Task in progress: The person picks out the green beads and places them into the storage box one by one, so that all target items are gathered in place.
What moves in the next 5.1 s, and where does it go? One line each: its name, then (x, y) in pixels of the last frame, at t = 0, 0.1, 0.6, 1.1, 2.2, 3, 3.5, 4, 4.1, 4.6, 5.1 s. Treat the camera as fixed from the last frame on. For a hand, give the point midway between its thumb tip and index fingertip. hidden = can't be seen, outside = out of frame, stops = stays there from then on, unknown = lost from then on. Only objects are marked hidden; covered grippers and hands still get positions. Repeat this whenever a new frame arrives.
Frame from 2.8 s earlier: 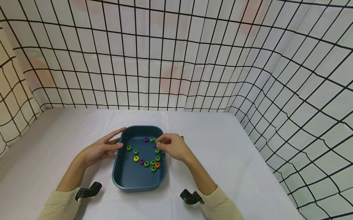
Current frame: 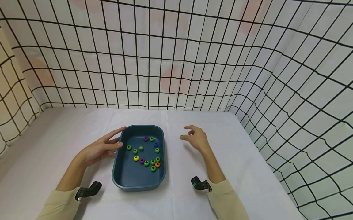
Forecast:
green bead: (181, 137) (181, 137) (181, 137) (182, 137) (178, 145) (167, 143) (162, 145) (158, 146) stops
right hand: (186, 132) (186, 132) (185, 136) (183, 139) (181, 145) (169, 143) (165, 145) (160, 147) stops

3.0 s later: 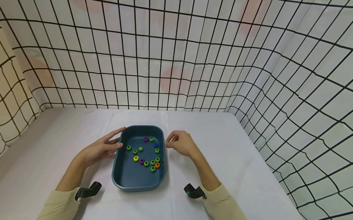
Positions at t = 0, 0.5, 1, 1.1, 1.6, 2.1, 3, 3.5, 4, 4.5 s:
green bead: (167, 144) (162, 146) (158, 146) (158, 147) (157, 147) (157, 147) (157, 147) (144, 144) stops
right hand: (169, 143) (164, 146) (160, 147) stops

